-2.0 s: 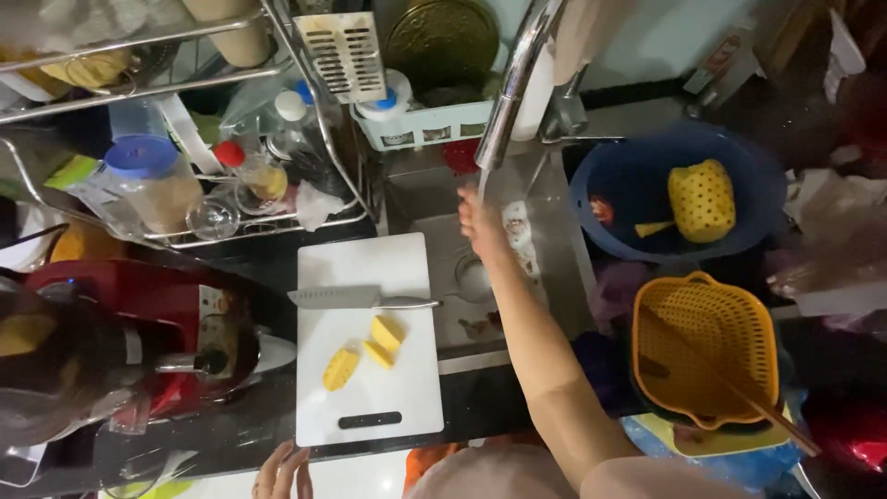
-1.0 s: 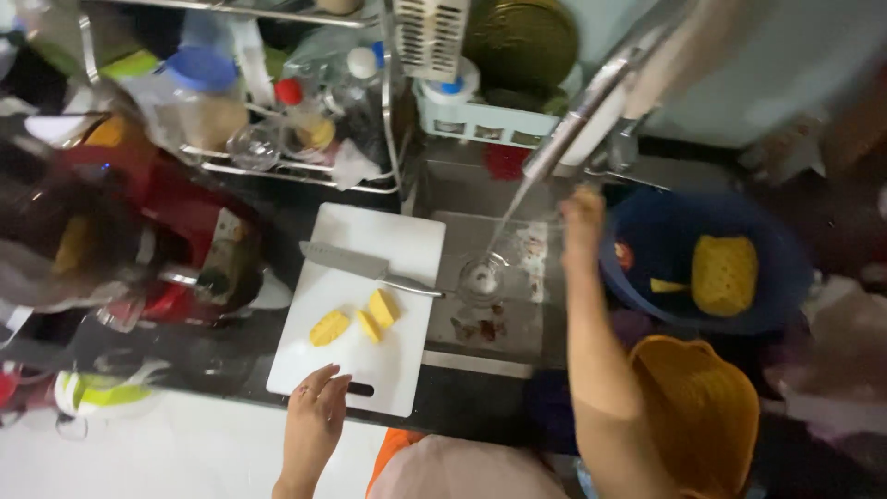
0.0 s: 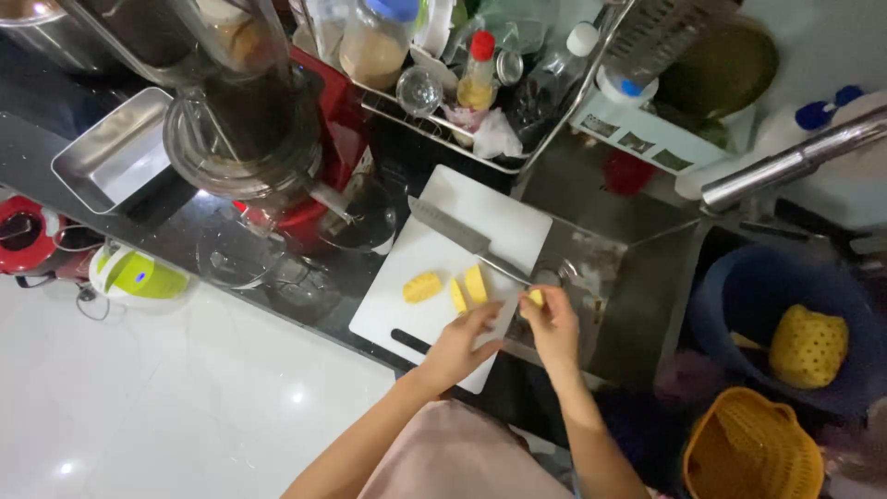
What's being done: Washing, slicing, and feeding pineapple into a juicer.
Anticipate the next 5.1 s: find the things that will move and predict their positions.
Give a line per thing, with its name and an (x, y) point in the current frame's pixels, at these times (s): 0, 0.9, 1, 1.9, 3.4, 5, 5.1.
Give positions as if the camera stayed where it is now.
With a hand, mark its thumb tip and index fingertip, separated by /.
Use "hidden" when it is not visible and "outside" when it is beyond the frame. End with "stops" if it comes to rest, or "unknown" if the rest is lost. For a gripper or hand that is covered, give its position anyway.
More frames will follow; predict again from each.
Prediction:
steel kitchen knife: (471, 241) (471, 241) (471, 241) (484, 342) (477, 312) (496, 336) (497, 326)
small pineapple piece: (536, 297) (448, 314) (447, 312) (456, 314) (457, 313) (468, 309) (469, 304)
left hand: (501, 349)/(500, 308) (436, 312)/(439, 292) (439, 314)/(440, 294) (461, 332)/(454, 319) (454, 327)/(449, 305) stops
right hand: (531, 299)/(537, 289) (452, 318)/(461, 299) (481, 297)/(486, 283) (506, 392)/(515, 370) (490, 363)/(499, 354) (517, 391)/(526, 381) (518, 379)/(527, 370)

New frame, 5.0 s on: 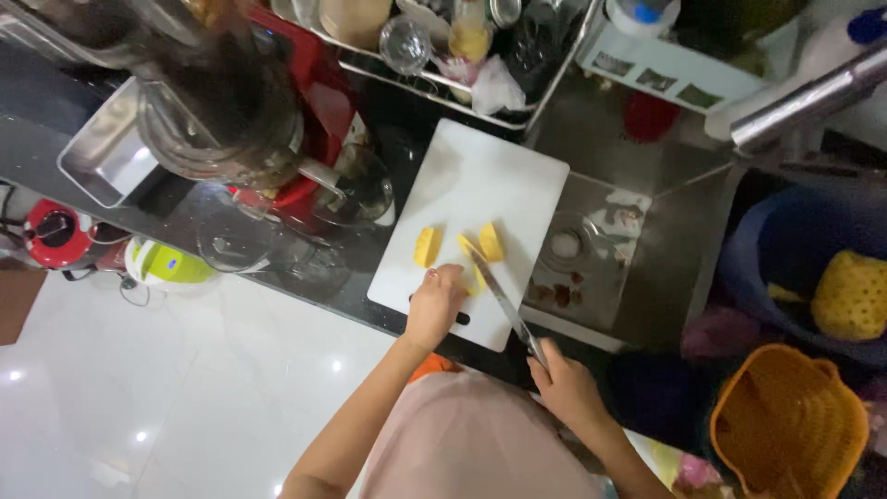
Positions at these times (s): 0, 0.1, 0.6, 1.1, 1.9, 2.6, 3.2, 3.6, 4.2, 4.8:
steel kitchen knife: (507, 305) (507, 295) (510, 207) (502, 208) (522, 231) (478, 203) stops
thick pineapple chunk: (491, 241) (491, 241) (491, 241) (491, 241) (491, 241) (491, 241) (484, 241) (486, 246) (440, 123) outside
small pineapple piece: (475, 280) (476, 274) (142, 38) hidden hidden hidden hidden hidden hidden hidden
small pineapple sliver: hidden hidden (480, 275) (480, 275) (480, 275) (410, 271) (396, 272) stops
left hand: (459, 293)/(456, 273) (460, 294)/(457, 276) (143, 106)/(139, 74) unknown
right hand: (530, 360)/(540, 350) (531, 348)/(540, 338) (528, 243)/(533, 212) (527, 245)/(525, 216) (543, 267)/(540, 237) (502, 239)/(494, 214) (486, 259)/(493, 238) (484, 264)/(494, 242) (438, 149)/(450, 120) outside

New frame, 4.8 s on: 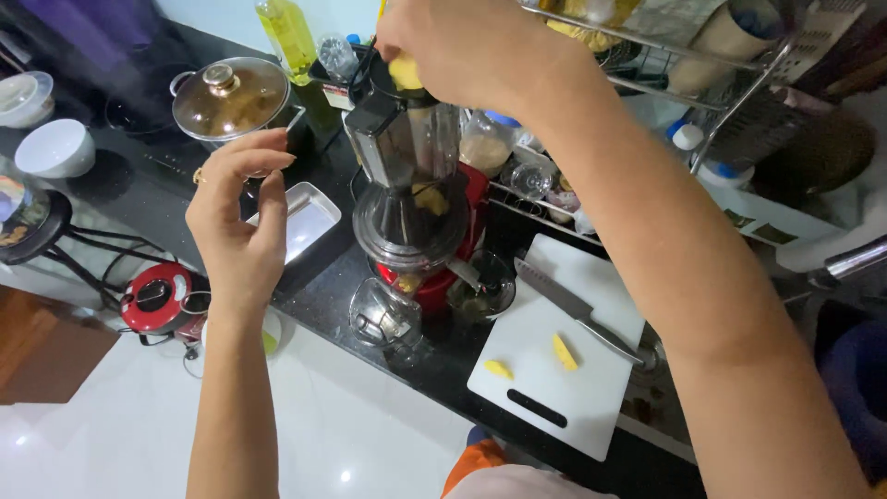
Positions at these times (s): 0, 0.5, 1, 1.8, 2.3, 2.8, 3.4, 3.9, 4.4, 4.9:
thin pineapple slice: (564, 351) (564, 351) (570, 332) (586, 274) hidden hidden hidden hidden hidden hidden
long pointed pineapple wedge: outside outside outside outside outside (708, 342) (547, 104) (511, 169) hidden hidden
left hand: (279, 176)/(285, 168) (534, 324)/(554, 300) (559, 347)/(553, 330) (578, 284)/(576, 262) (434, 70)/(426, 72) (653, 310)/(664, 300) (497, 348)/(497, 325) (473, 223)/(462, 218) (572, 369)/(573, 363) (763, 413)/(771, 412)
right hand: (416, 54)/(391, 51) (628, 216)/(627, 208) outside unknown

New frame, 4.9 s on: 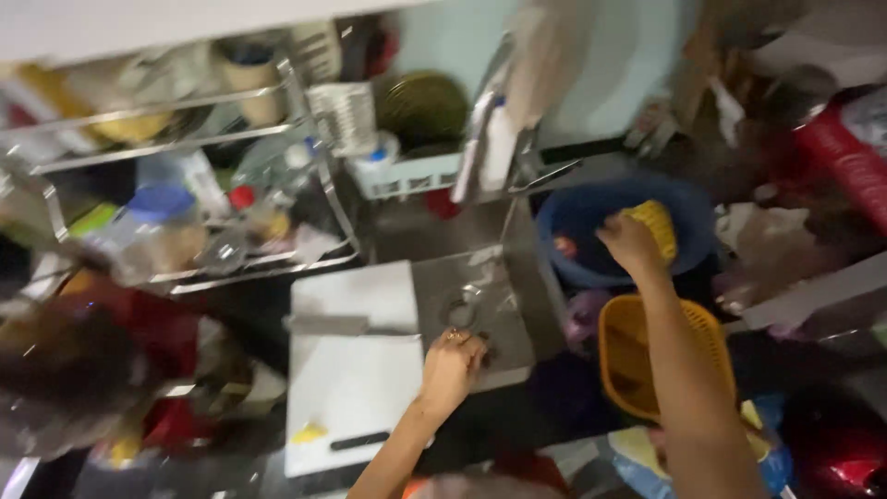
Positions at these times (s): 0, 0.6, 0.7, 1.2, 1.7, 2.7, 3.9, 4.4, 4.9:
steel kitchen knife: (353, 327) (353, 327) (353, 327) (353, 327) (353, 327) (285, 380) (308, 381) (432, 425) (363, 384)
large peeled pineapple: (651, 230) (618, 257) (609, 258) (619, 244) (363, 401) (309, 403) (330, 400) (325, 400) (320, 400)
left hand: (476, 352)/(479, 347) (616, 250)/(593, 242) (622, 236)/(600, 240) (631, 294)/(573, 234) (358, 419)/(309, 398) (290, 428)/(257, 404) (328, 407)/(320, 381) (309, 367)/(300, 367) (317, 433)/(289, 378)
right hand: (593, 233)/(601, 230) (635, 225)/(628, 233) (635, 230)/(624, 231) (611, 238)/(621, 222) (365, 368)/(363, 390) (325, 425)/(330, 404) (372, 440)/(371, 413) (465, 454)/(464, 440) (384, 426)/(392, 406)

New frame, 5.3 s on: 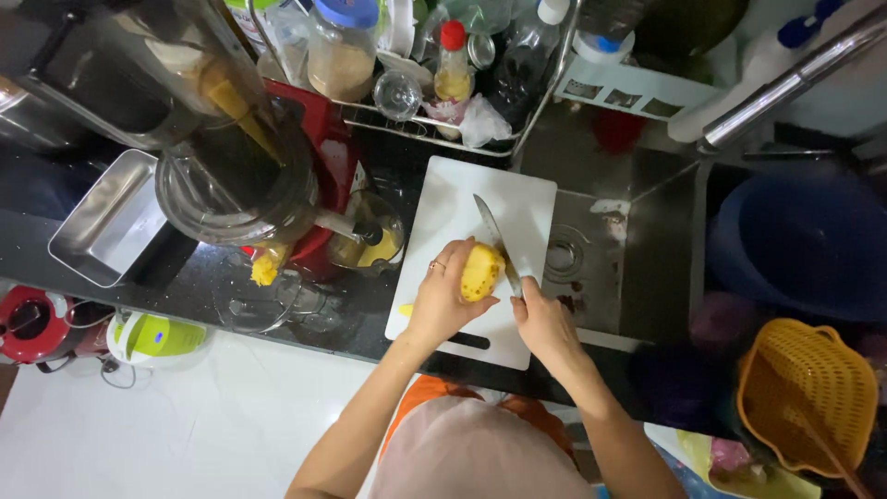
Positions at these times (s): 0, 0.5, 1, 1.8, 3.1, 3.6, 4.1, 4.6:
steel kitchen knife: (503, 256) (502, 241) (506, 260) (474, 190) (547, 340) (534, 342) (553, 331) (578, 331)
large peeled pineapple: (478, 272) (480, 272) (474, 272) (478, 278) (463, 286) (452, 294) (481, 280) (481, 280)
small pineapple sliver: (406, 309) (406, 309) (406, 309) (406, 309) (406, 309) (406, 309) (396, 300) (724, 367)
left hand: (494, 303)/(474, 240) (499, 297)/(468, 240) (485, 300)/(468, 240) (465, 247)/(445, 231) (483, 308)/(440, 286) (473, 308)/(430, 295) (428, 306)/(413, 299) (759, 418)/(748, 393)
right hand: (514, 299)/(524, 286) (514, 298)/(524, 283) (515, 306)/(525, 296) (487, 221)/(488, 204) (564, 364)/(552, 364) (551, 365)/(544, 346) (566, 359)/(560, 353) (584, 370)/(586, 363)

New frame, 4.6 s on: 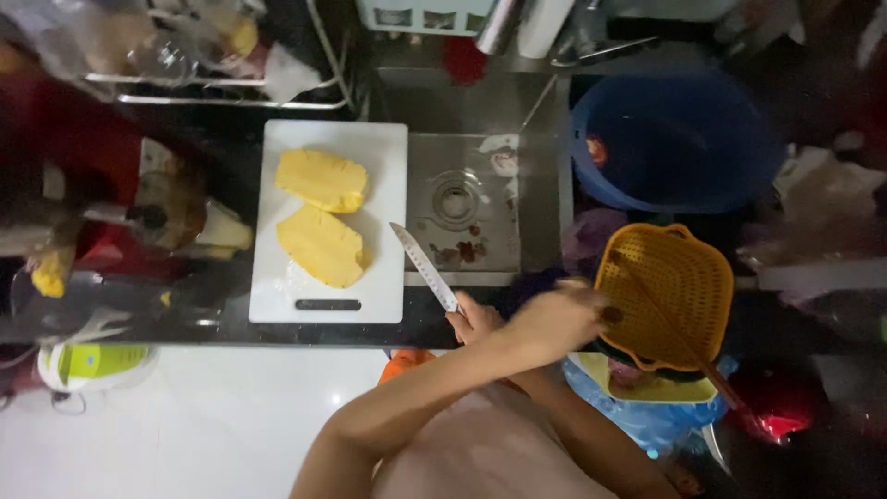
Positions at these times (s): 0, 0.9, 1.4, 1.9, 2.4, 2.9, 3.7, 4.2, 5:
steel kitchen knife: (432, 279) (390, 286) (349, 274) (345, 253) (348, 268) (345, 261) (345, 257) (329, 274) (325, 264)
large peeled pineapple: (320, 245) (317, 263) (318, 267) (307, 269) (301, 265) (305, 271) (315, 263) (305, 269) (303, 266)
left hand: (592, 329)/(585, 307) (315, 262)/(286, 263) (315, 263)/(269, 263) (309, 271)/(267, 265) (300, 265)/(257, 259) (302, 270)/(264, 263) (302, 254)/(263, 246) (286, 252)/(259, 249) (287, 250)/(265, 245)
right hand: (448, 315)/(452, 308) (400, 304)/(401, 293) (384, 309)/(383, 290) (374, 279)/(379, 271) (379, 300)/(383, 284) (364, 278)/(369, 262) (373, 281)/(375, 265) (365, 304)/(371, 293) (360, 291)/(365, 281)

